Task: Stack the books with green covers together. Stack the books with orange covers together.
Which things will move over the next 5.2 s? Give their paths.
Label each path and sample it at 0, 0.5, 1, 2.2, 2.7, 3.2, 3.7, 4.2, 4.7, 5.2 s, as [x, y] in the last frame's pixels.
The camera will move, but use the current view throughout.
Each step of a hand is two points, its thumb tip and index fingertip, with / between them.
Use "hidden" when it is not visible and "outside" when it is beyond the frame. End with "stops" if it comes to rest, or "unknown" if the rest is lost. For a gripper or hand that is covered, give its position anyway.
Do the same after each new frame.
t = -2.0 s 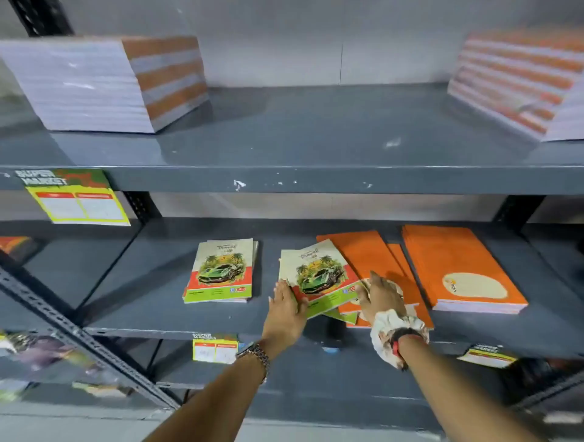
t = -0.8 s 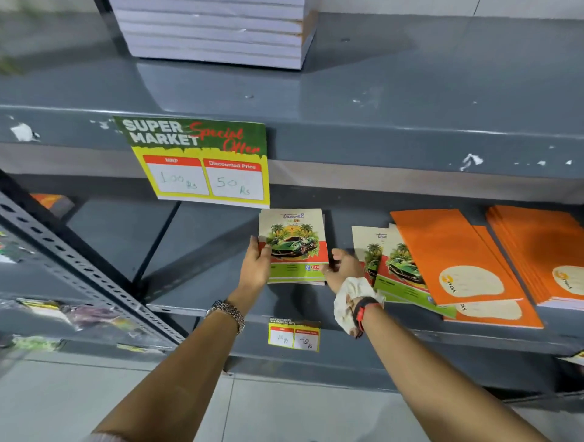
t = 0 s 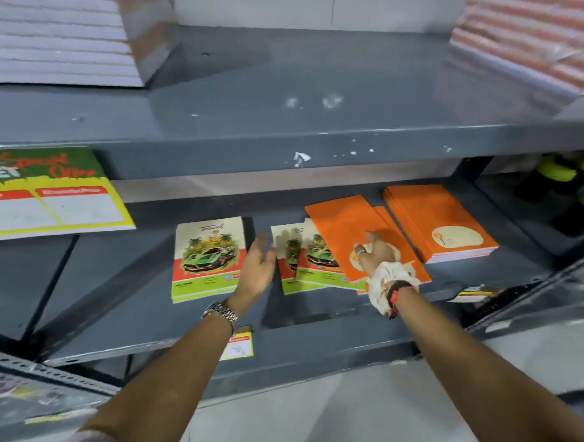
green car-cover notebook: [323, 257] [323, 257] [323, 257] [317, 248] [215, 255] [206, 257] stops
green car-cover notebook: [289, 258] [289, 258] [289, 258] [289, 258] [289, 258] [289, 258] [289, 258] [289, 258] [289, 258] [302, 256]
orange notebook: [356, 235] [353, 238] [414, 216] [439, 218] [439, 218] [439, 218] [439, 218] [439, 218] hidden hidden
orange notebook: [404, 255] [404, 255] [404, 255] [404, 255] [404, 255] [375, 244] [372, 247] [378, 243] [423, 218] [433, 216]
left hand: [274, 247]/[266, 232] [354, 258]/[354, 253] [415, 242]/[412, 231] [299, 264]/[294, 247] [189, 273]/[185, 257] [263, 263]/[252, 242] [373, 266]/[369, 262] [373, 272]/[365, 262] [429, 241]/[419, 237] [367, 248]/[349, 237]
right hand: [359, 243]/[369, 233] [405, 251]/[404, 250] [474, 238]/[463, 232] [339, 269]/[338, 265] [237, 271]/[246, 263] [348, 252]/[355, 240] [409, 277]/[422, 262] [434, 273]/[426, 258] [493, 241]/[485, 228] [467, 235]/[464, 212]

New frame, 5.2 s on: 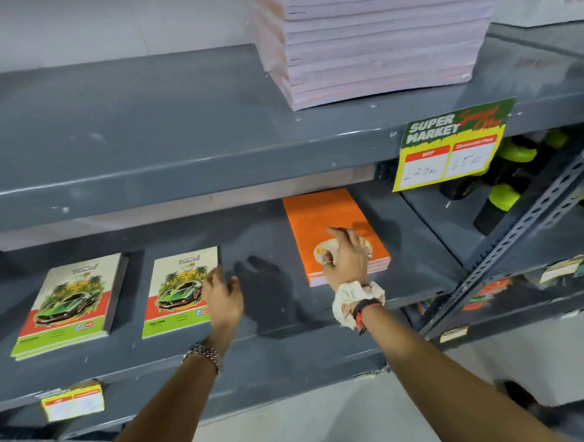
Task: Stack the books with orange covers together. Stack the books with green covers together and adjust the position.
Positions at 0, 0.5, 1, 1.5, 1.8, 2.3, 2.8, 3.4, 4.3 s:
green car-cover notebook: [182, 291] [184, 288] [116, 282] [67, 301] [68, 302] [72, 301] [74, 299] stops
orange notebook: [334, 230] [347, 227] stops
stack of green notebooks: [71, 307] [71, 307] [71, 307] [71, 307] [73, 304] [77, 302] [80, 300] stops
left hand: [234, 278]/[220, 267] [153, 302]/[139, 299] [46, 296]/[75, 288] outside/[13, 318] [26, 359]/[21, 322] [33, 357]/[24, 322] [28, 353]/[22, 324] [15, 347]/[14, 326] [33, 350]/[12, 323]
right hand: [331, 256]/[329, 230] [209, 309]/[221, 301] [131, 316]/[147, 304] [73, 326]/[101, 308] [93, 339]/[82, 307] [100, 333]/[85, 314] [105, 334]/[97, 311] [93, 339]/[109, 302] [100, 336]/[110, 305]

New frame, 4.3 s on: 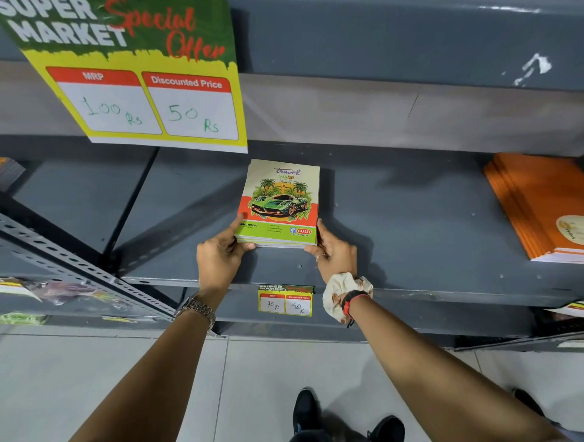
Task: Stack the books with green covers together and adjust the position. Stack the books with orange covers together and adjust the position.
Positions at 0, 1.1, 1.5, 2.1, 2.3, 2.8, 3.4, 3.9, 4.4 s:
orange notebook: [546, 204] [546, 204] [546, 204] [546, 204] [546, 204] [546, 204] [524, 202] [513, 203] [514, 202]
stack of orange notebooks: [543, 208] [543, 208] [543, 208] [543, 208] [543, 208] [543, 208] [519, 207] [509, 208] [510, 206]
left hand: [251, 241]/[240, 211] [250, 238]/[238, 217] [247, 237]/[233, 217] [247, 238]/[234, 217] [246, 237]/[235, 217] [291, 220]/[276, 196] [576, 241]/[542, 214] [554, 258]/[557, 221] [569, 254]/[550, 218]
right hand: [308, 246]/[318, 219] [310, 248]/[318, 222] [310, 244]/[319, 223] [309, 249]/[317, 223] [308, 248]/[315, 223] [424, 243]/[428, 225] outside outside outside

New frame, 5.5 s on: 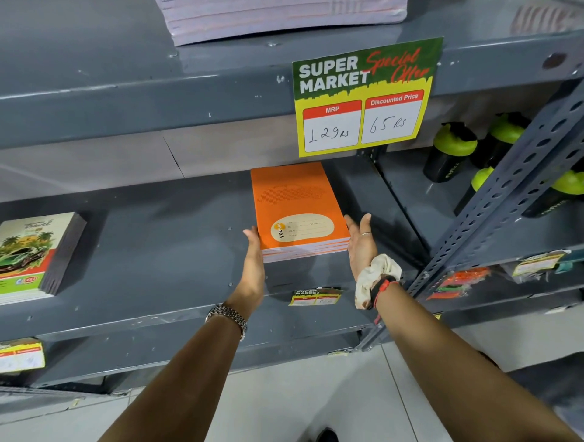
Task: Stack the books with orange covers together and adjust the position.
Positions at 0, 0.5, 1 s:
right hand: [367, 216]/[349, 218] [338, 251]/[339, 227] [343, 255]/[342, 229]

